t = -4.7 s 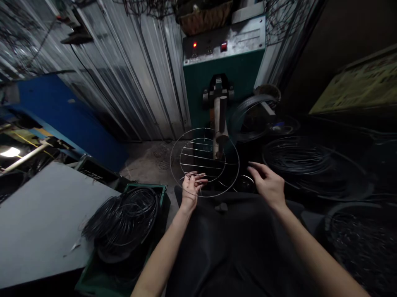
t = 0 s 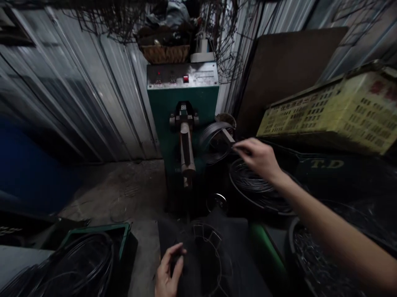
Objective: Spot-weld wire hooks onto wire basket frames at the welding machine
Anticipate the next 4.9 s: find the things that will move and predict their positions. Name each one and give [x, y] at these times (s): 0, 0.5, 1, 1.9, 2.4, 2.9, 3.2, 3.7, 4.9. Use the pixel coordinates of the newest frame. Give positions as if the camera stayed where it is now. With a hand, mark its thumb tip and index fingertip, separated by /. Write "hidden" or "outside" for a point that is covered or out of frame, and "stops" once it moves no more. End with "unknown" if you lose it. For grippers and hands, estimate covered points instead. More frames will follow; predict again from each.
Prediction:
zigzag wire basket frame: [205, 260] [205, 260] [205, 260] [209, 268] [207, 267] [208, 263] [210, 267] [213, 265] [214, 259]
plain wire ring: hidden hidden hidden [218, 274] [210, 272] [208, 266] [209, 266] [214, 264] [215, 257]
left hand: [181, 256]/[180, 245] [182, 249]/[184, 242] [150, 250]/[168, 233] [167, 268]/[170, 245] [169, 264]/[171, 243] [173, 264]/[173, 242] [175, 265]/[174, 244] [177, 267]/[175, 246] [173, 268]/[174, 245]
right hand: [234, 152]/[230, 151] [226, 136]/[224, 139] unknown

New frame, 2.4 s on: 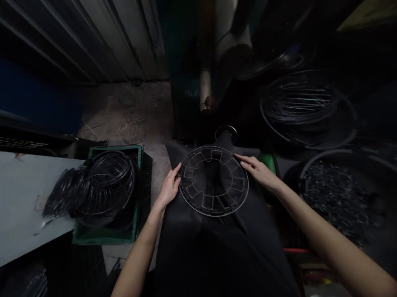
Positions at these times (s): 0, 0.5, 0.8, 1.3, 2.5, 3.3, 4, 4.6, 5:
zigzag wire basket frame: [213, 181] [215, 178] [216, 180] [218, 179] [220, 176] [222, 175] [215, 184] [213, 184] [219, 180]
plain wire ring: [213, 181] [212, 178] [213, 179] [217, 177] [221, 174] [222, 174] [215, 185] [214, 185] [218, 182]
left hand: [180, 177]/[180, 163] [183, 177]/[182, 163] [186, 178]/[184, 164] [187, 179]/[185, 165] [184, 181]/[184, 166] [186, 178]/[186, 164] [187, 154]/[188, 144] [205, 147]/[206, 148] [114, 186]/[115, 179]
right hand: [241, 163]/[234, 155] [248, 176]/[241, 160] [254, 185]/[247, 170] [239, 212]/[250, 174] [228, 223]/[251, 199] [212, 218]/[250, 199] [248, 170]/[245, 169] [281, 128]/[280, 132] unknown

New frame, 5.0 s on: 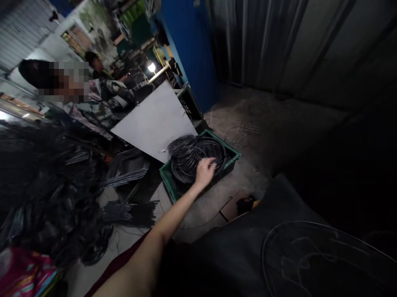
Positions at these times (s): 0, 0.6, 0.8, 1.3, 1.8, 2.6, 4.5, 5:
zigzag wire basket frame: [329, 272] [329, 272] [329, 272] [329, 272] outside [328, 289] [351, 230] [344, 247]
plain wire ring: [329, 271] [329, 271] [329, 271] [329, 271] outside [335, 294] [381, 239] [372, 256]
left hand: [217, 165]/[219, 160] [207, 161]/[205, 161] [221, 160]/[219, 162] outside/[389, 257] [329, 243]/[348, 239] [318, 251]/[332, 235] outside [382, 280]/outside

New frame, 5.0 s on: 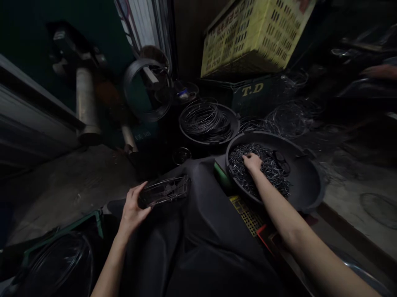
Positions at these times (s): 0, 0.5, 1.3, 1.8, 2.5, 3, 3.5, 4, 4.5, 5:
zigzag wire basket frame: [164, 191] [163, 195] [159, 194] [161, 194] [150, 198] [128, 185] [119, 174] [122, 168] [125, 163] [126, 161]
plain wire ring: [163, 185] [157, 192] [153, 190] [153, 191] [139, 196] [114, 187] [104, 174] [110, 167] [114, 161] [113, 159]
round wire grate with parallel bars: [166, 197] [164, 202] [162, 201] [162, 202] [152, 204] [133, 192] [126, 178] [129, 172] [130, 167] [130, 166]
small wire hook: hidden hidden [202, 203] [172, 201] [154, 194] [140, 188] [130, 174] [133, 170] [133, 166] [133, 165]
left hand: [153, 200]/[146, 183] [152, 207]/[142, 185] [149, 204]/[143, 185] [148, 207]/[146, 187] [145, 208]/[145, 188] [126, 201]/[131, 185] [117, 190]/[117, 173] [118, 183]/[119, 168] [124, 178]/[121, 166] [126, 176]/[121, 165]
right hand: [243, 155]/[246, 155] [229, 175]/[228, 167] [203, 205]/[202, 203] [170, 203]/[175, 200] [149, 193]/[156, 190] [140, 192]/[144, 188] [129, 177]/[132, 175] [133, 172]/[136, 170] [134, 169]/[136, 167] [134, 167]/[135, 166]

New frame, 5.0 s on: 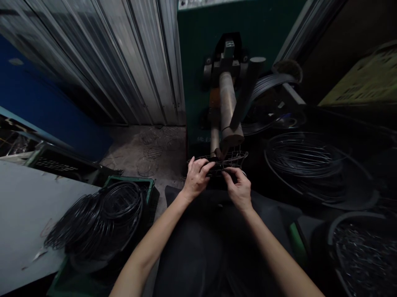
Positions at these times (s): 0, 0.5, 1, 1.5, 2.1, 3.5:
zigzag wire basket frame: [220, 163] [222, 161] [222, 161] [221, 163] [218, 161] [223, 171]
plain wire ring: [220, 158] [222, 157] [222, 157] [221, 159] [218, 157] [224, 166]
round wire grate with parallel bars: [220, 168] [222, 167] [221, 168] [221, 170] [218, 167] [223, 179]
small wire hook: [223, 169] [222, 169] [223, 168] [223, 172] [221, 170] [238, 180]
left hand: [208, 174]/[213, 163] [209, 173]/[213, 162] [210, 172]/[213, 161] [208, 172]/[213, 161] [205, 170]/[213, 161] [207, 177]/[205, 158]
right hand: [225, 172]/[223, 171] [224, 172]/[223, 170] [224, 172]/[224, 170] [224, 176]/[226, 169] [222, 173]/[221, 173] [246, 188]/[242, 184]

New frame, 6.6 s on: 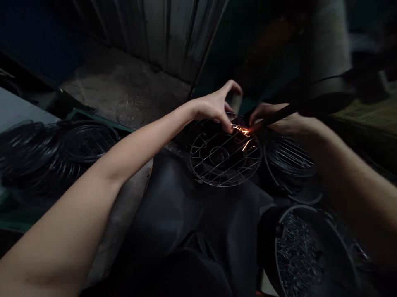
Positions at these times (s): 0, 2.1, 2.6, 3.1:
zigzag wire basket frame: [225, 152] [215, 143] [207, 153] [212, 181]
plain wire ring: [225, 150] [217, 140] [209, 148] [214, 178]
round wire grate with parallel bars: [225, 157] [212, 151] [202, 161] [208, 190]
left hand: [230, 125]/[238, 94] [194, 158]/[184, 137] [186, 163]/[178, 137] [192, 189]/[191, 160]

